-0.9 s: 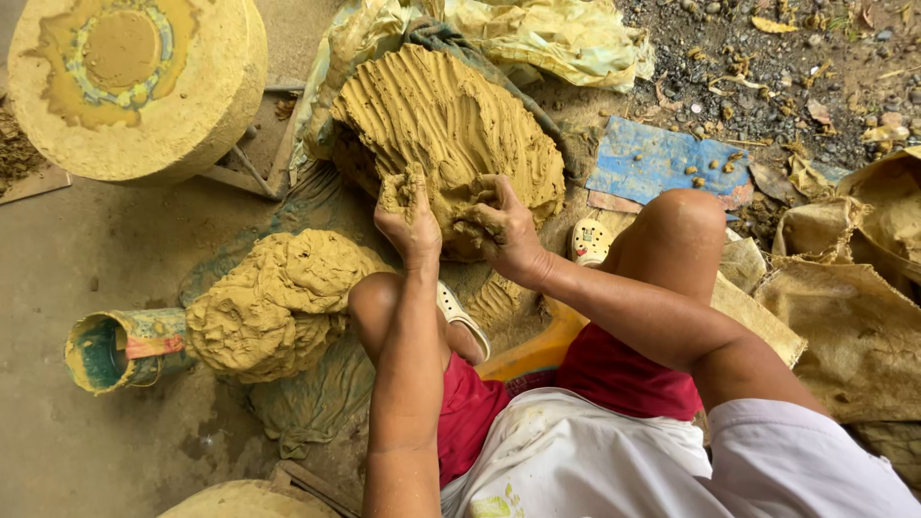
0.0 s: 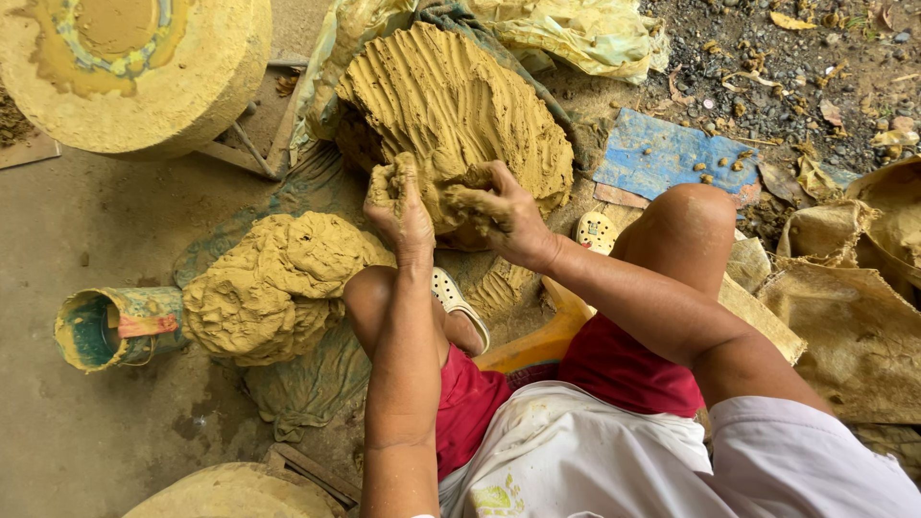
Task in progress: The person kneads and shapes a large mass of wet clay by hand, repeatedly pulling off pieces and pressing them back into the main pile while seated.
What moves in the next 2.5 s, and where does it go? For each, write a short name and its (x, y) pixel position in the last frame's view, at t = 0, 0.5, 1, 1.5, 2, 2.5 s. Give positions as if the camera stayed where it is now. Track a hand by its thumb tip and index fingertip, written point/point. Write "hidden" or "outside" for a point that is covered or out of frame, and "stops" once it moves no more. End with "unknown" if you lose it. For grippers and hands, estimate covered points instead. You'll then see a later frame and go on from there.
left hand: (413, 167)/(407, 173) (438, 177)/(427, 175) (429, 173)/(421, 176) (392, 169)/(380, 169) (397, 168)/(395, 154) (384, 171)/(366, 176)
right hand: (473, 223)/(453, 196) (501, 223)/(456, 195) (477, 231)/(467, 207) (504, 271)/(483, 268) (562, 150)/(579, 75) (569, 185)/(556, 168)

